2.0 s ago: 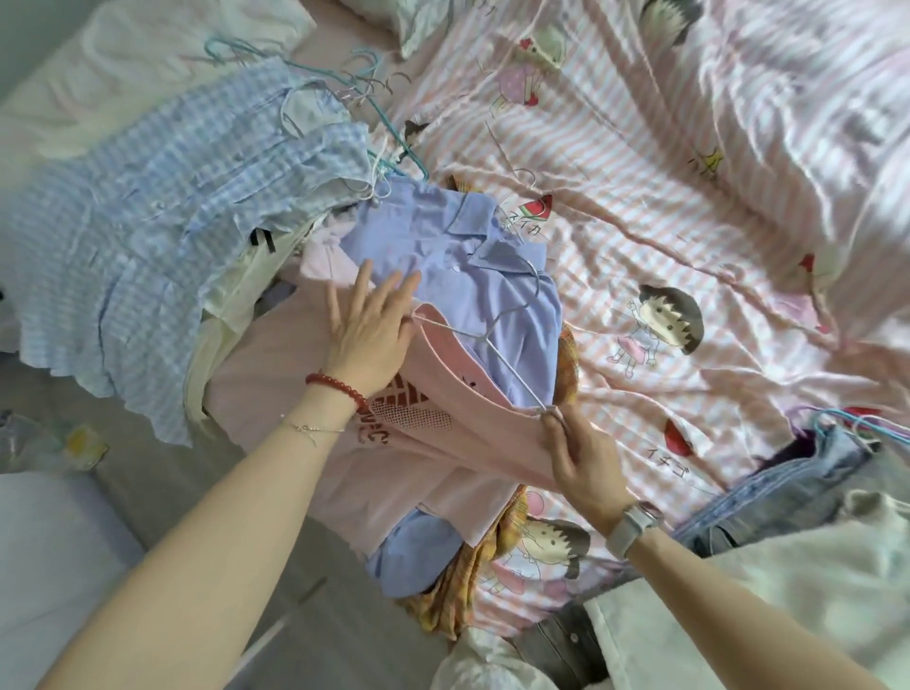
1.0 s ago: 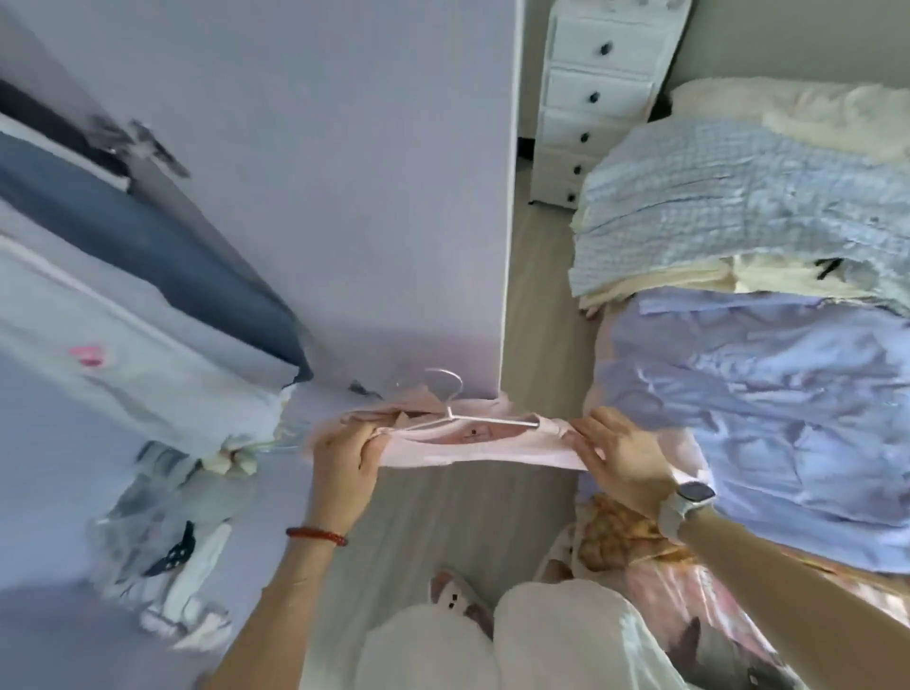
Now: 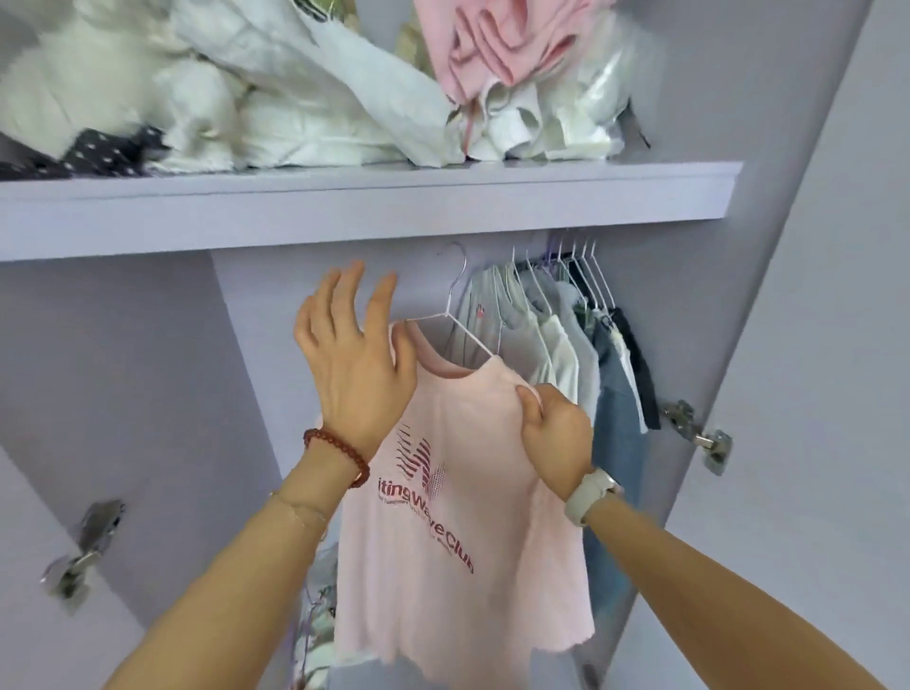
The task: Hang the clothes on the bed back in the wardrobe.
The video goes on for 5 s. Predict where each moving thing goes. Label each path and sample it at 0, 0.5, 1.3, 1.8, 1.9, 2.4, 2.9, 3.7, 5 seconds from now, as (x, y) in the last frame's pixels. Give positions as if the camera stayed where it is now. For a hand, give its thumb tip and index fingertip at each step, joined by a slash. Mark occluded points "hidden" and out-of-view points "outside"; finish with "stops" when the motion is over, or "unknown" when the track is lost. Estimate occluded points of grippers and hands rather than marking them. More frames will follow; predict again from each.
pink T-shirt on hanger: (455, 519) (467, 420) (554, 638) stops
left hand: (391, 325)/(387, 274) (423, 251)/(407, 189) (555, 484)/(554, 437) outside outside unknown
right hand: (523, 379)/(528, 401) (522, 298)/(523, 311) (686, 534)/(687, 508) outside unknown

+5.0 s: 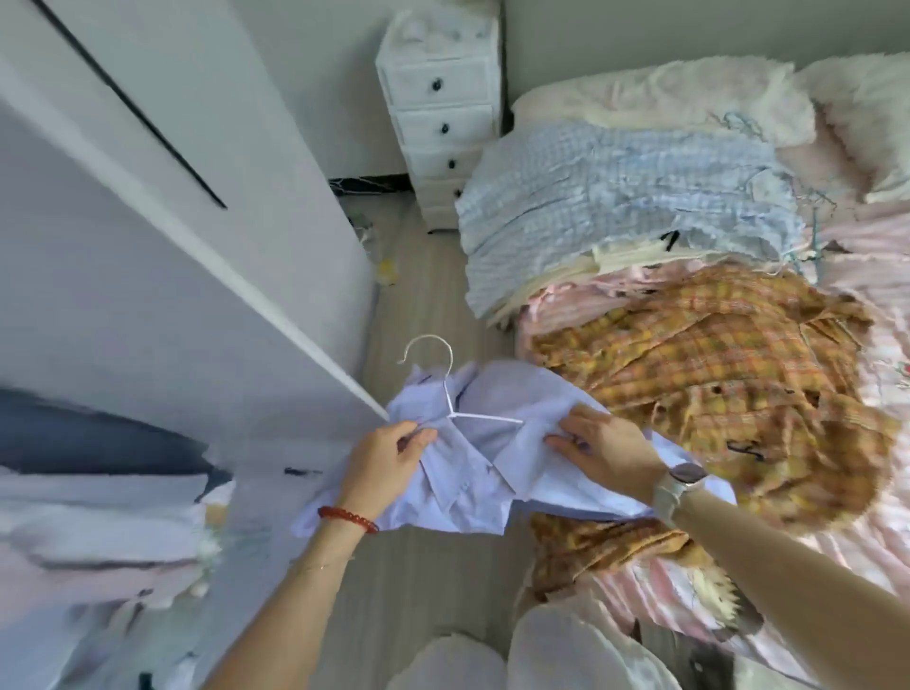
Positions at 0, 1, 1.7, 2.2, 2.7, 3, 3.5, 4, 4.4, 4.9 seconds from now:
lavender collared shirt on hanger: (491, 455) outside outside outside stops
orange plaid shirt on hanger: (718, 391) (718, 391) (718, 391) (718, 391) (718, 391) (718, 391) (718, 391) (807, 353) (810, 358) (844, 359)
left hand: (433, 426)/(407, 457) outside unknown
right hand: (548, 430)/(569, 444) outside outside outside outside (436, 428)/(431, 394) (823, 433)/(826, 418) (874, 393)/(872, 410) (873, 421)/(865, 436) (896, 409)/(884, 420)

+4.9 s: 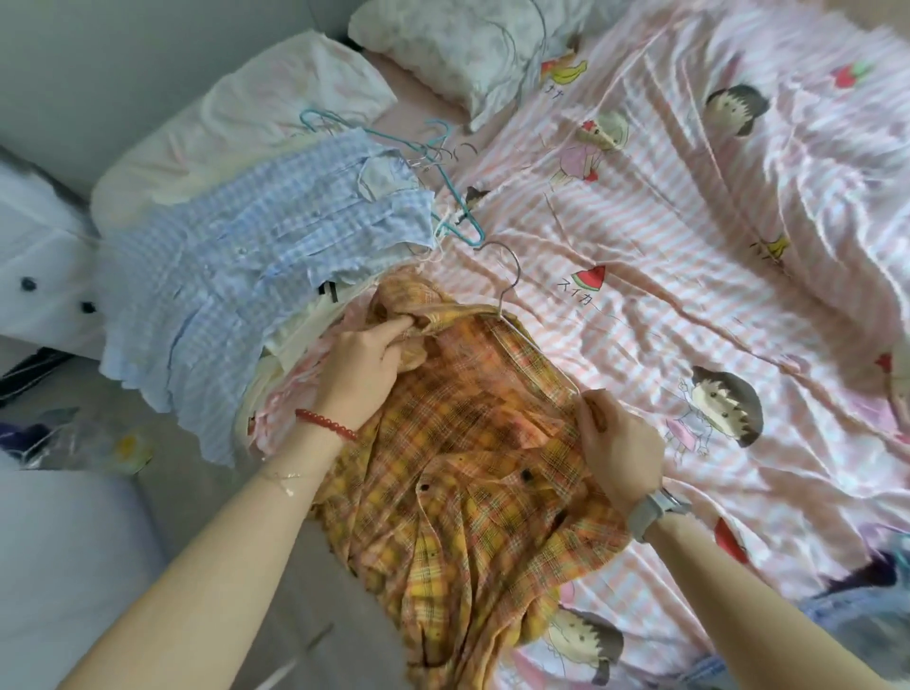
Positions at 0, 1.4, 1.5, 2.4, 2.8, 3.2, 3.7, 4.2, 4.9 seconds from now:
orange plaid shirt on hanger: (462, 477) outside outside hidden hidden hidden hidden hidden hidden

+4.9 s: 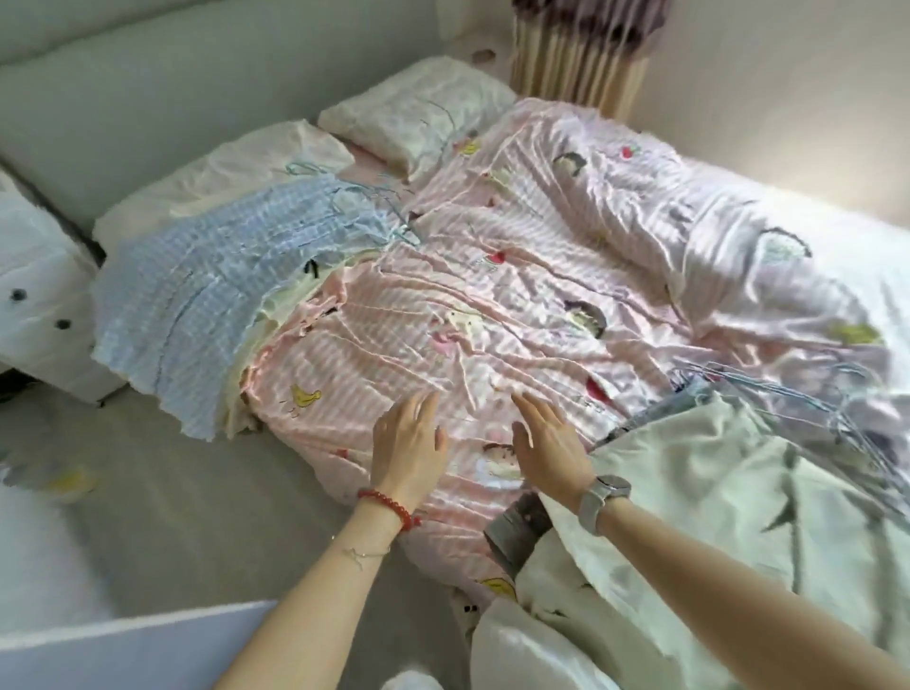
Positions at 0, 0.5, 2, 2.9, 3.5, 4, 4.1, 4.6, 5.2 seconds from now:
cream trousers on hanger: (725, 534) (725, 534) (859, 492) outside (155, 629) (272, 621) (274, 620) (247, 637) (290, 612)
left hand: (437, 420)/(434, 384) (629, 432)/(637, 409) (701, 340)/(696, 341) outside outside (209, 530)/(182, 478) (286, 489)/(259, 422) (248, 581)/(264, 556) (106, 564)/(19, 507)
right hand: (514, 417)/(512, 385) (735, 508)/(738, 497) outside/(903, 391) (281, 250)/(281, 251) (165, 328)/(200, 340) (174, 348)/(178, 345) (167, 358)/(168, 355) (248, 300)/(252, 309) (295, 385)/(299, 386)

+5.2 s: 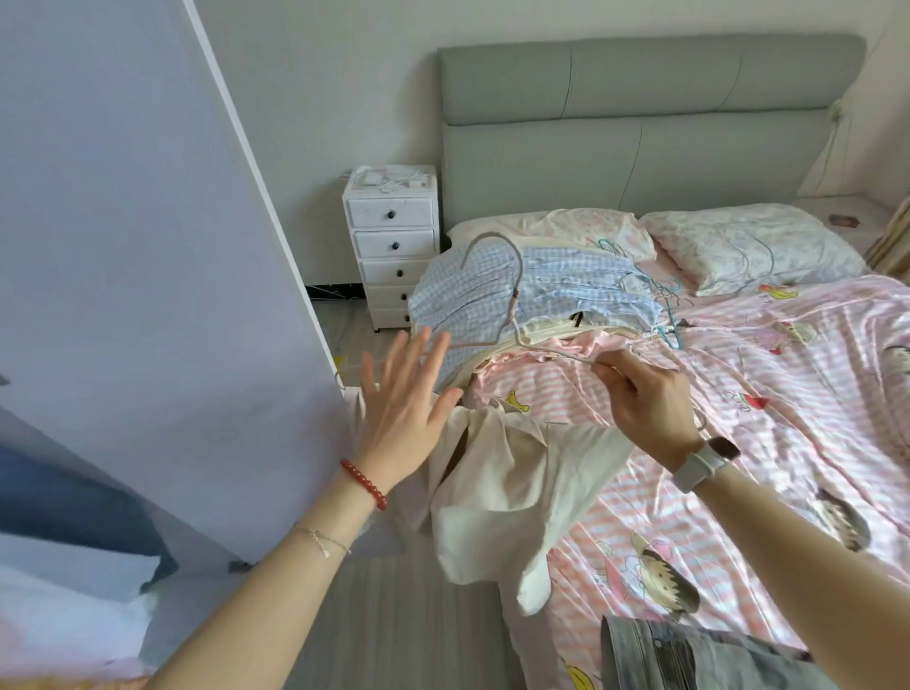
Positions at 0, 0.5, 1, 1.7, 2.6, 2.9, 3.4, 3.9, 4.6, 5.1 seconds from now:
cream trousers on hanger: (505, 491) (430, 536) outside outside outside stops
gray camouflage trousers on hanger: (697, 657) (697, 657) (697, 657) (697, 657) (697, 657) (697, 657) (697, 657) (697, 657) outside outside
left hand: (455, 385)/(443, 333) (347, 398)/(351, 407) outside unknown
right hand: (603, 357)/(595, 363) (506, 395)/(500, 405) outside unknown

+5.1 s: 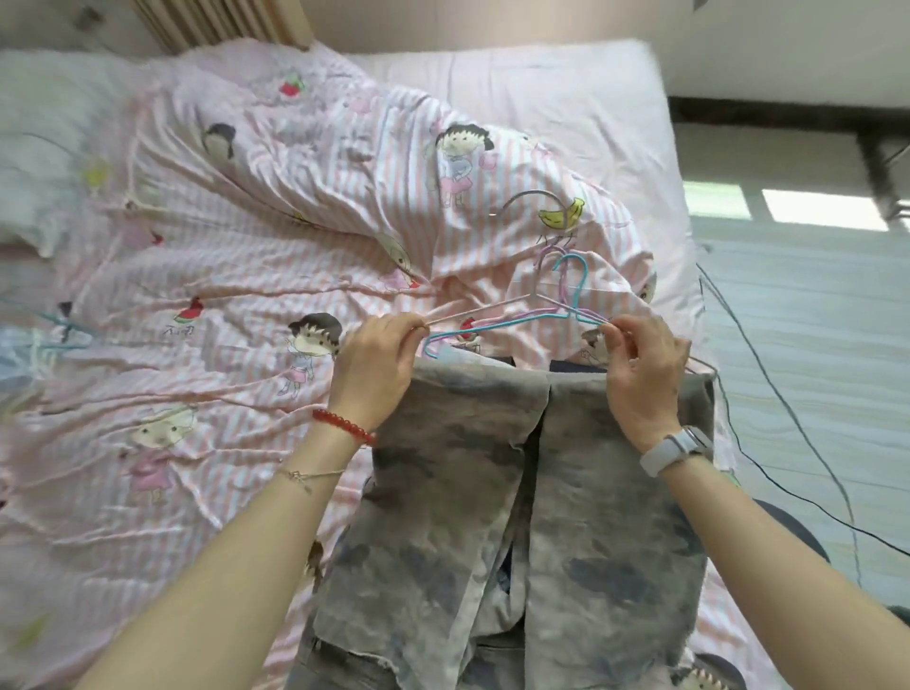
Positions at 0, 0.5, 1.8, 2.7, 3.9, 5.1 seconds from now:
gray camouflage trousers on hanger: (519, 519) outside hidden hidden hidden hidden
left hand: (421, 326)/(418, 327) outside unknown
right hand: (607, 324)/(605, 326) outside/(47, 502) unknown

